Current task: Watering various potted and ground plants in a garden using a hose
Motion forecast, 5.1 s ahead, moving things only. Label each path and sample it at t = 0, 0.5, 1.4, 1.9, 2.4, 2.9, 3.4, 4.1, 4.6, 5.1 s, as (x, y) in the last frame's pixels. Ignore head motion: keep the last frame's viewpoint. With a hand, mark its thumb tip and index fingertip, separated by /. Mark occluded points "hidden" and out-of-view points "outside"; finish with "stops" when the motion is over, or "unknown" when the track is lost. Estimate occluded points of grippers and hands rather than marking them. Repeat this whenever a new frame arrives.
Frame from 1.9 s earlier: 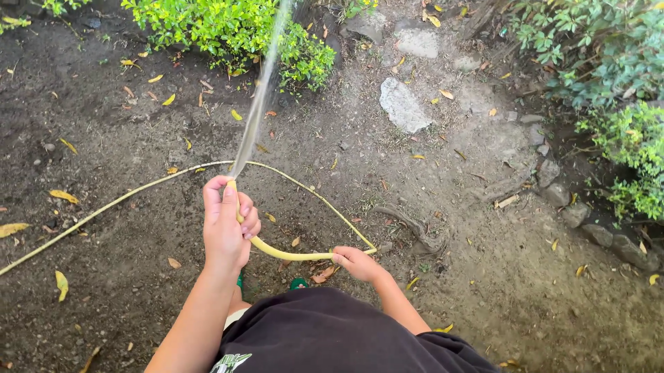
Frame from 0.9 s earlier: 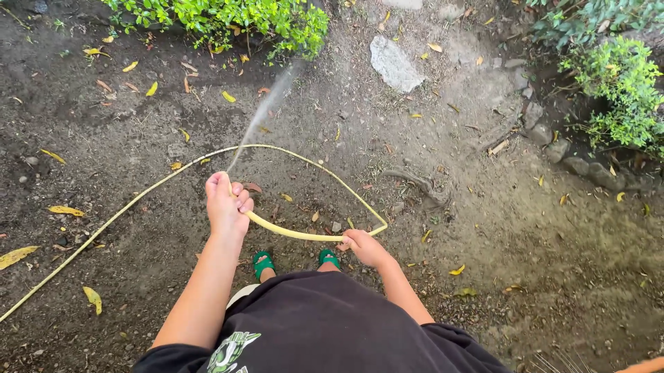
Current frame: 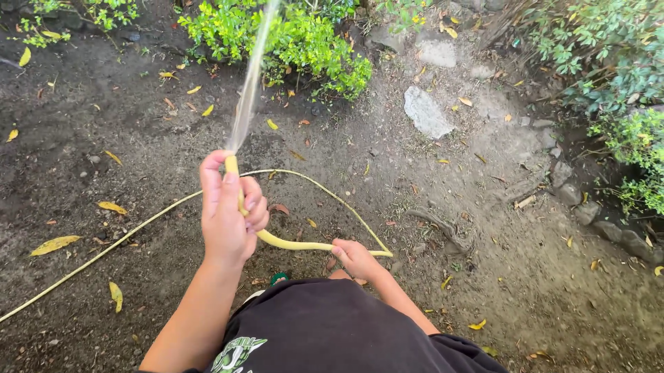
yellow garden hose: (293, 246) (297, 251) (295, 257) (292, 256) (298, 240) (306, 237) (282, 248) (266, 252) (266, 261) (273, 255)
left hand: (229, 172)/(234, 154) (231, 179)/(230, 163) (223, 183)/(224, 175) (221, 183)/(217, 179) (219, 164)/(213, 161) (229, 169)/(228, 169) (184, 192)/(186, 193) (160, 209)/(156, 204) (153, 206)/(151, 196) (148, 194)/(145, 190)
right hand: (331, 245)/(338, 258) (335, 256)/(342, 266) (343, 263)/(349, 274) (341, 262)/(348, 271) (346, 251)/(354, 263) (355, 244)/(362, 254) (336, 243)/(346, 252) (314, 244)/(311, 232) (329, 242)/(325, 238) (331, 241)/(328, 236)

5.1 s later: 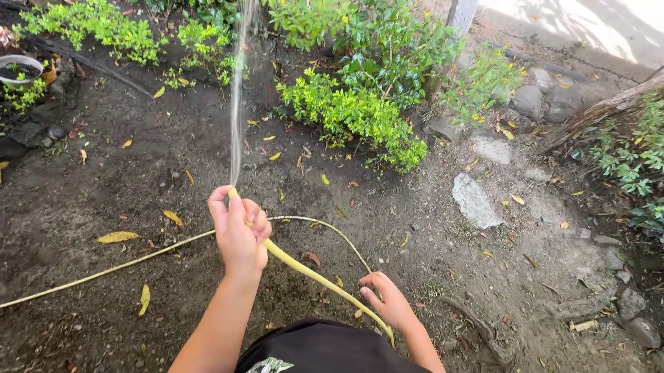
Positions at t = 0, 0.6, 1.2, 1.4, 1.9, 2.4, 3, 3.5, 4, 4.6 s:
yellow garden hose: (316, 277) (308, 286) (288, 284) (286, 286) (293, 297) (300, 307) (309, 323) outside outside outside
left hand: (238, 197)/(238, 193) (238, 205)/(239, 202) (204, 214)/(207, 215) (195, 217)/(197, 217) (201, 226)/(202, 227) (231, 226)/(232, 227) (270, 232)/(270, 235) (307, 274)/(309, 273) (314, 318)/(315, 316) (179, 315)/(178, 311)
right hand: (363, 290)/(360, 285) (351, 291)/(348, 289) (335, 306)/(334, 309) (341, 302)/(340, 304) (363, 322)/(365, 328) (382, 359)/(382, 368) (384, 367)/outside outside outside outside

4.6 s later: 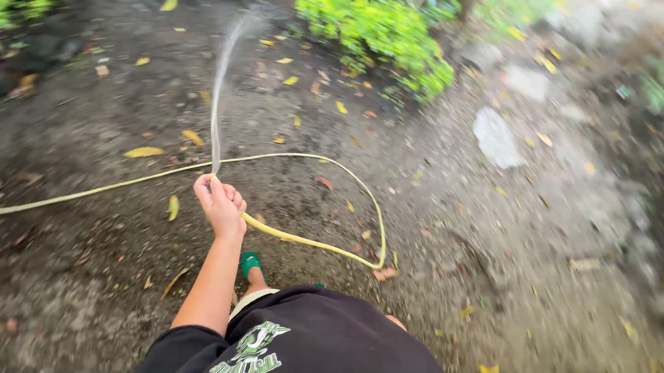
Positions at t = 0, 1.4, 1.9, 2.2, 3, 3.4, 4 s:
yellow garden hose: (311, 242) (147, 133) (172, 156) (179, 174) (8, 54) outside outside
left hand: (213, 181)/(212, 177) (22, 112)/(19, 109) (94, 163)/(95, 162) (114, 171)/(115, 169) (58, 99)/(62, 100) (20, 28)/(26, 28) outside
right hand: (376, 314)/(375, 315) (223, 119)/(224, 120) (187, 148)/(190, 150) (173, 173)/(175, 173) (129, 57)/(139, 62) outside/(147, 2) outside

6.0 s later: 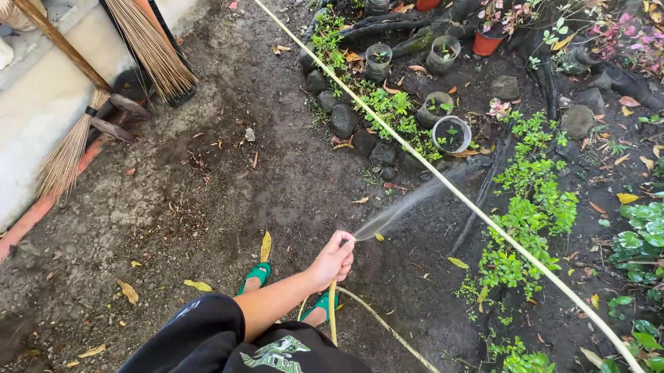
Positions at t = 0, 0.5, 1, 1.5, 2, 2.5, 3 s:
yellow garden hose: (446, 182) (400, 190) (350, 206) (287, 130) (254, 80) (257, 88) (266, 95)
left hand: (351, 243)/(355, 240) (325, 227)/(328, 224) (284, 212)/(283, 214) (307, 164)/(309, 165) (264, 93)/(265, 96) (182, 125)/(187, 129) (221, 123)/(221, 123)

